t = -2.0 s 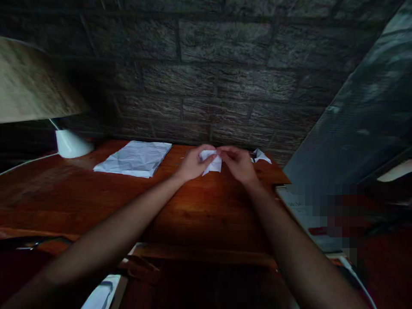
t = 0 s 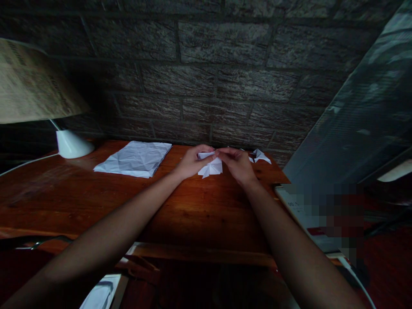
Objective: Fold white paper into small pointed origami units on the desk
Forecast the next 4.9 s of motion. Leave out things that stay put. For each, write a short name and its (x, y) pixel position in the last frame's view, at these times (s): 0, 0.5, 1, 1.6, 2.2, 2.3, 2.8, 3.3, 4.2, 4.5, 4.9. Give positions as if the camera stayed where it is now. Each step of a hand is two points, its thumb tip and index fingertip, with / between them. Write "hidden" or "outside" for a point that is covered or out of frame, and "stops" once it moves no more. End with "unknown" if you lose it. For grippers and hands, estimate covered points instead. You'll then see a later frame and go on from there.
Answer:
partly folded white origami paper: (211, 164) (210, 171) (212, 172) (213, 172) (213, 172) (213, 172) (212, 171) (210, 167) (208, 163) stops
left hand: (218, 155)/(215, 154) (213, 160)/(214, 160) (214, 160)/(215, 163) (215, 159)/(215, 163) (216, 161)/(215, 163) (215, 161)/(216, 163) (216, 162)/(216, 162) (214, 157)/(214, 154) stops
right hand: (215, 150)/(213, 150) (212, 158)/(211, 157) (214, 160)/(212, 159) (214, 160)/(211, 159) (215, 159)/(213, 157) (215, 159)/(213, 157) (215, 158)/(213, 159) (215, 153)/(214, 156) (217, 152)/(214, 153) stops

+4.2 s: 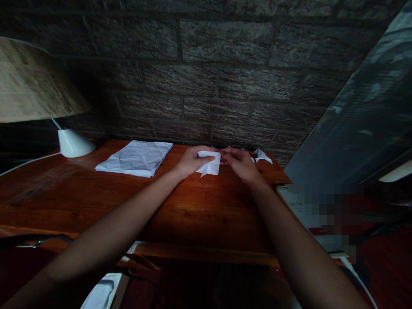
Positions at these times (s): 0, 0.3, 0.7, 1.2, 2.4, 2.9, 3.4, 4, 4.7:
left hand: (215, 158)/(215, 151) (215, 158)/(215, 151) (215, 156)/(216, 151) (215, 156)/(215, 146) (211, 153)/(210, 145) (216, 152)/(213, 150) (215, 152)/(213, 150) (217, 156)/(216, 146) (215, 149)/(211, 139)

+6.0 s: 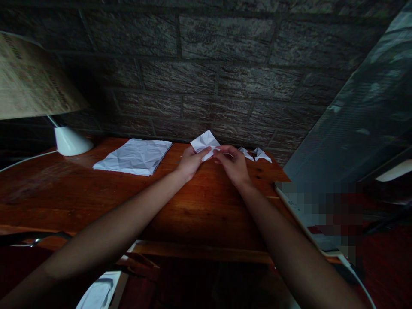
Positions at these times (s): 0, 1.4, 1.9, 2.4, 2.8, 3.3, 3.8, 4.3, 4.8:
right hand: (214, 150)/(216, 150) (214, 153)/(210, 153) (213, 153)/(221, 143) (211, 154)/(213, 149) (212, 155)/(219, 141) (217, 148)/(216, 149) (220, 145)/(218, 146) (219, 146)/(220, 145) (220, 146)/(221, 143)

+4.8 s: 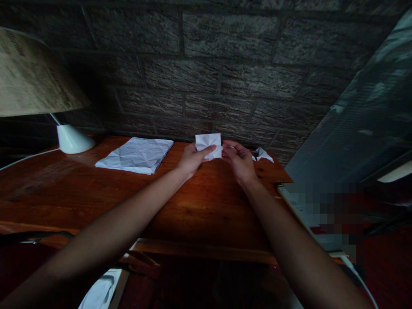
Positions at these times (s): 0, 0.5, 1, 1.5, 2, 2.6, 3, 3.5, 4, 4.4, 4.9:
partly folded white origami paper: (209, 146) (209, 146) (210, 147) (210, 152) (216, 168) (216, 166) (216, 164) stops
left hand: (218, 147)/(214, 145) (218, 147)/(216, 144) (219, 149)/(217, 148) (217, 155)/(216, 151) (217, 170)/(218, 165) (220, 159)/(218, 160) (220, 160)/(219, 149) (218, 158)/(218, 155) (216, 160)/(218, 155) (218, 158)/(217, 149) (219, 161)/(218, 154)
right hand: (222, 146)/(223, 142) (219, 149)/(221, 143) (220, 146)/(222, 154) (217, 150)/(222, 163) (219, 158)/(217, 157) (221, 159)/(221, 156) (220, 160)/(220, 159) (222, 157)/(220, 156) stops

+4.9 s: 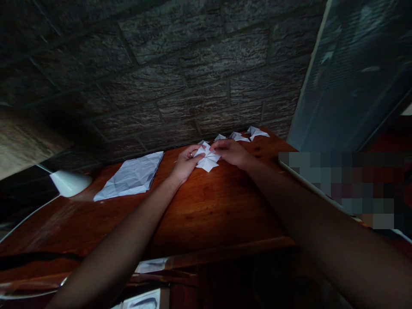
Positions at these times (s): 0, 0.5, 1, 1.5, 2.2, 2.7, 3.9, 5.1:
partly folded white origami paper: (207, 157) (206, 157) (208, 157) (206, 153) (200, 151) (199, 155) (195, 147) (190, 144)
left hand: (207, 155)/(205, 148) (206, 150)/(202, 144) (208, 151)/(207, 152) (207, 150)/(207, 151) (199, 148)/(199, 147) (201, 151)/(201, 149) (202, 148)/(196, 142) (194, 146)/(186, 135)
right hand: (213, 152)/(209, 151) (208, 149)/(207, 147) (208, 148)/(206, 145) (208, 143)/(207, 139) (203, 152)/(205, 152) (201, 152)/(200, 145) (200, 141)/(202, 143) (196, 141)/(197, 147)

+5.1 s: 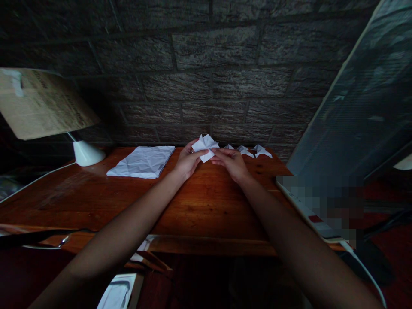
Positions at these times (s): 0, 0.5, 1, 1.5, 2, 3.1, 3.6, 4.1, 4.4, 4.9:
left hand: (210, 150)/(204, 139) (212, 152)/(208, 143) (213, 150)/(209, 142) (212, 150)/(209, 143) (212, 152)/(209, 145) (213, 151)/(209, 147) (212, 152)/(207, 150) (213, 153)/(208, 151) (213, 152)/(208, 149) (214, 153)/(210, 147)
right hand: (213, 147)/(211, 152) (212, 150)/(211, 151) (213, 150)/(218, 149) (213, 150)/(213, 150) (210, 154)/(210, 152) (208, 159)/(210, 154) (211, 156)/(211, 153) (210, 156)/(212, 155) (212, 155)/(214, 145) (214, 149)/(214, 150)

